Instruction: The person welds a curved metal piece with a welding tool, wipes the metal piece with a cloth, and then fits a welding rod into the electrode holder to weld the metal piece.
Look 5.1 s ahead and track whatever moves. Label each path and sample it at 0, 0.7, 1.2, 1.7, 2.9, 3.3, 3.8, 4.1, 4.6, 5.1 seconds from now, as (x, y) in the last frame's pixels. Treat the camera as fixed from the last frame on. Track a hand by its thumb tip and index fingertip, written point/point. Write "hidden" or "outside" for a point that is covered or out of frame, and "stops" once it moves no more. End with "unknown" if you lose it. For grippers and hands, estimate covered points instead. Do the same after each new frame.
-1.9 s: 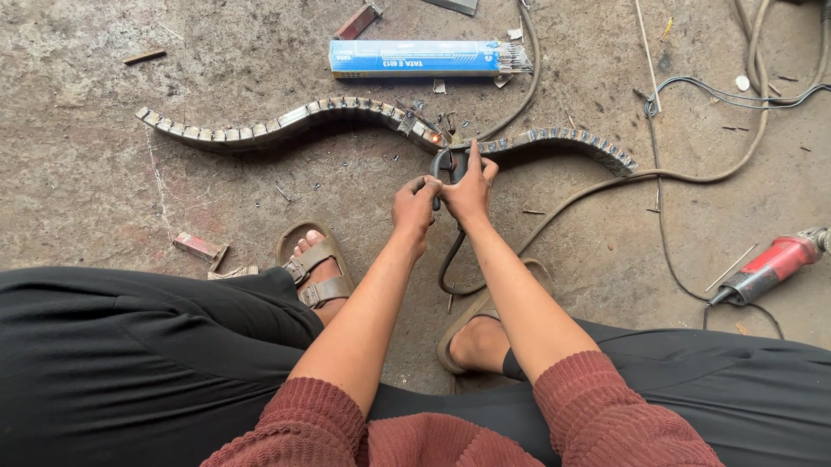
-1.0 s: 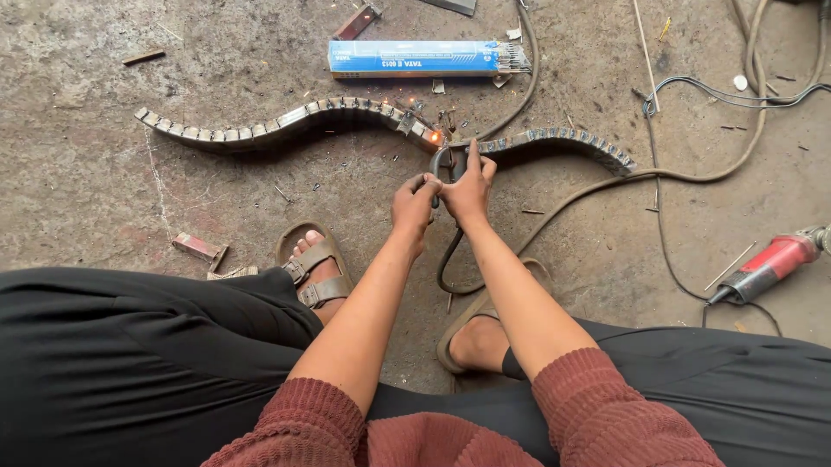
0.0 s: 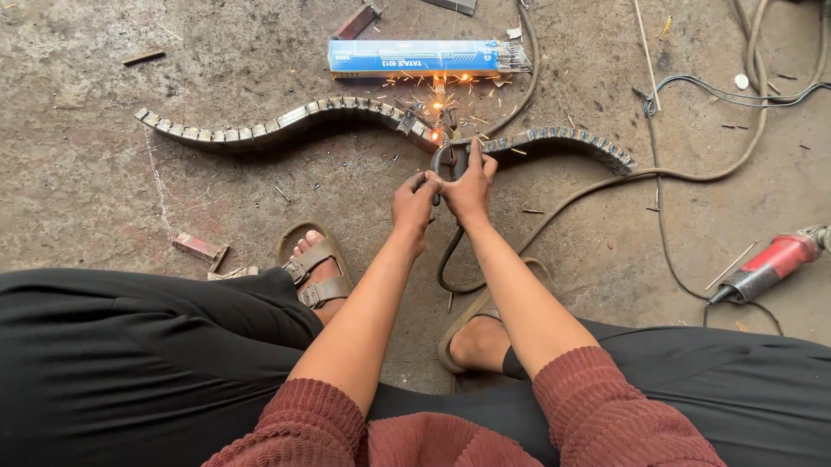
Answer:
black electrode holder: (456, 161) (467, 160) (575, 178) (665, 229) (594, 289) (587, 312) stops
dirty beige cloth: (234, 272) (234, 272) (234, 272) (234, 272) (234, 272) (234, 272) (154, 303) (212, 361) (231, 383) (78, 376)
left hand: (437, 182)/(437, 175) (438, 180)/(437, 170) (440, 192)/(435, 187) (438, 207)/(434, 201) unknown
right hand: (429, 175)/(481, 137) (434, 173)/(496, 143) (619, 159)/(586, 149) (696, 222)/(679, 206) (590, 265)/(617, 239) (553, 213)/(580, 188) (566, 137)/(568, 108) (523, 115)/(522, 93) (517, 114)/(519, 98) (537, 110)/(537, 93)

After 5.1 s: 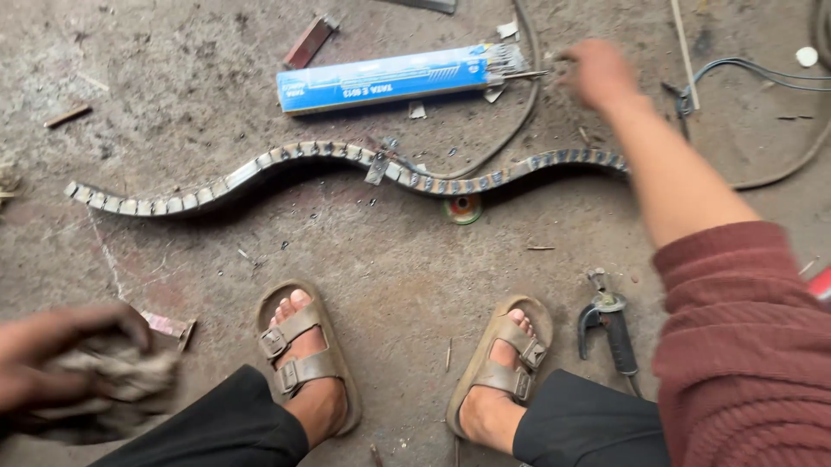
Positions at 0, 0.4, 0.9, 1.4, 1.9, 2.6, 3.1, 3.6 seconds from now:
black electrode holder: (613, 324) (613, 324) (613, 324) (613, 324) (627, 285) (649, 242) (622, 401) (590, 400)
dirty beige cloth: (110, 383) (186, 413) (286, 247) (439, 269) (294, 184) hidden hidden hidden
welding rod: (526, 74) (531, 72) (735, 49) (514, 165) (405, 83) (368, 89) (410, 118) (353, 123)
left hand: (124, 388)/(165, 347) (249, 389)/(259, 368) (303, 260)/(297, 225) (450, 223)/(456, 202) (344, 114)/(326, 115) (423, 97)/(449, 87) (455, 129)/(499, 114) (434, 148)/(471, 119)
right hand: (565, 80)/(566, 58) (583, 64)/(578, 63) (791, 88)/(775, 92) (612, 137)/(612, 134) (585, 275)/(624, 273) (597, 218)/(619, 175) (595, 283)/(558, 234) (562, 285)/(539, 240)

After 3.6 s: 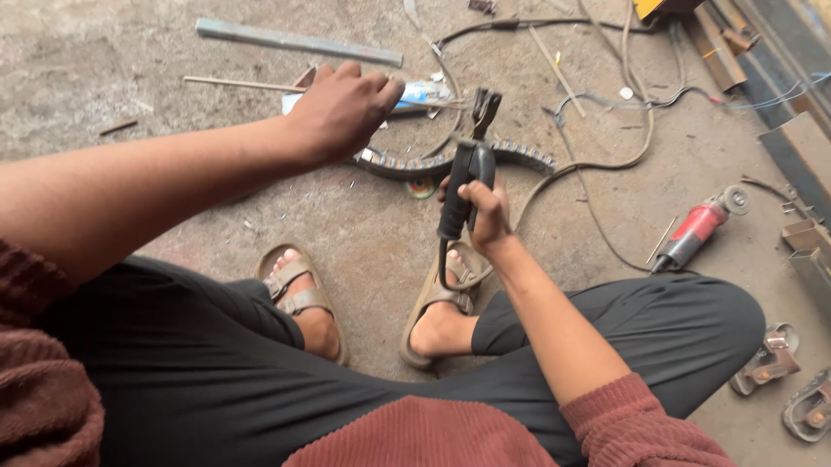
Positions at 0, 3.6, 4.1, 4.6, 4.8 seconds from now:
black electrode holder: (467, 169) (752, 129) (750, 133) (759, 105) (766, 81)
curved notched metal piece: (370, 158) (370, 158) (378, 143) (386, 136) (386, 133)
dirty beige cloth: hidden (478, 89) (467, 128) (481, 121) (507, 159)
metal ground clamp with cable: hidden hidden (444, 114) (482, 108) (465, 126)
left hand: (370, 103)/(390, 87) (462, 95)/(472, 86) (453, 134)/(459, 128) (500, 131)/(503, 121) (506, 176)/(522, 157)
right hand: (467, 191)/(450, 174) (777, 123)/(759, 130) (787, 124)/(774, 132) (801, 96)/(775, 110) (792, 92)/(761, 95)

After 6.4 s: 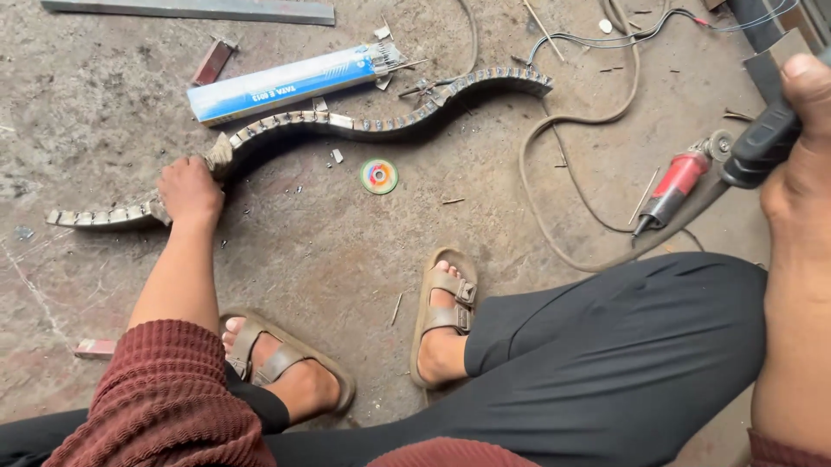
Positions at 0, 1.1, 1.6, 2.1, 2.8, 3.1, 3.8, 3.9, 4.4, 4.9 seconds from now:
black electrode holder: (769, 136) hidden (729, 157) (730, 163) (611, 125) (467, 199) (418, 245) (410, 254) (398, 206) (442, 172)
curved notched metal piece: (331, 121) (325, 154) (311, 171) (323, 169) (303, 179) stops
dirty beige cloth: (212, 162) (351, 106) (364, 118) (443, 100) (357, 263) (342, 349) (389, 347) (379, 359) (332, 441) outside
welding rod: hidden hidden hidden hidden hidden (349, 153) (332, 201) (325, 206) (303, 148) (369, 109)
left hand: (205, 184)/(199, 173) (340, 128)/(335, 111) (402, 110)/(405, 107) (435, 104)/(435, 104) (364, 268)/(343, 262) (364, 305)/(368, 270) (421, 310)/(420, 274) (414, 317)/(413, 282) outside/(414, 459) outside

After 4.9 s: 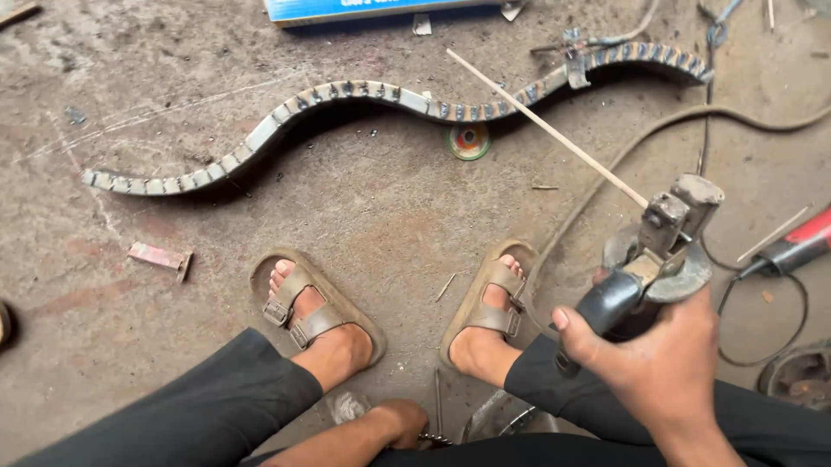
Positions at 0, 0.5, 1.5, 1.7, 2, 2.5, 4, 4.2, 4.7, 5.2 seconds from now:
black electrode holder: (636, 279) (528, 305) (507, 349) (504, 346) (512, 332) (511, 324) (521, 352) (518, 349) (537, 320) (540, 313)
dirty beige cloth: (351, 409) (428, 338) (430, 388) (433, 402) (458, 399) (460, 395) (465, 415) (464, 412) (464, 414) (460, 408)
welding rod: (548, 128) (451, 234) (443, 317) (442, 306) (442, 294) (448, 273) (445, 301) (444, 299) (467, 267) (470, 261)
left hand: (418, 449)/(411, 439) (427, 333)/(446, 326) (446, 353)/(476, 336) (457, 376)/(477, 345) (488, 372)/(494, 348) (486, 358)/(496, 349) (492, 384)/(503, 366) (489, 378)/(501, 361) (487, 395)/(509, 345) (499, 406)/(503, 321)
right hand: (560, 315)/(629, 263) (482, 340)/(534, 294) (467, 371)/(516, 336) (467, 367)/(510, 334) (476, 358)/(511, 323) (477, 338)/(512, 304) (489, 374)/(521, 337) (484, 372)/(518, 335) (498, 340)/(539, 309) (499, 335)/(542, 295)

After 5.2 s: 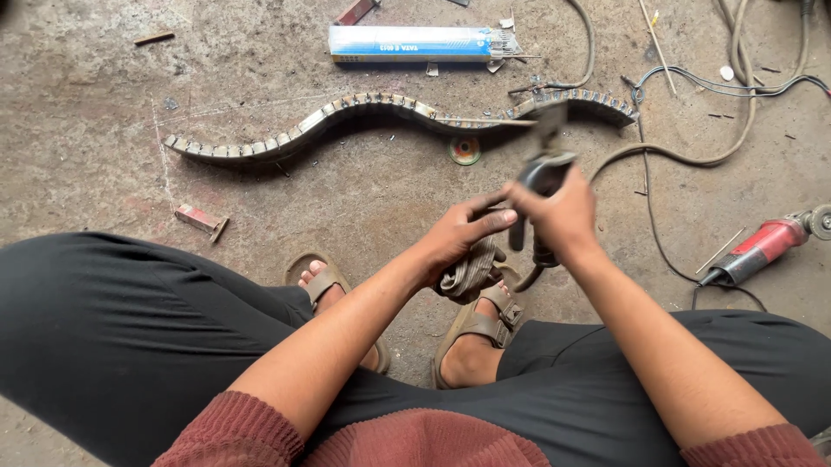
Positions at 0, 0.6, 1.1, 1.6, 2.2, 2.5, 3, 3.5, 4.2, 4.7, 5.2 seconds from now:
black electrode holder: (540, 175) (511, 185) stops
welding rod: (483, 122) (460, 120) (459, 126) (465, 119) (459, 128) (460, 129) (462, 116) (461, 128) stops
left hand: (509, 218)/(509, 193) (511, 217)/(507, 202) (508, 216)/(507, 206) (507, 215)/(509, 196) (510, 216)/(511, 217) (507, 216)/(510, 218) (512, 212)/(512, 215) stops
right hand: (506, 190)/(541, 172) (483, 209)/(514, 176) (485, 210)/(511, 179) (482, 207)/(518, 179) (483, 211)/(514, 178) (483, 210)/(513, 178) (484, 207)/(521, 174) (483, 211)/(514, 180) stops

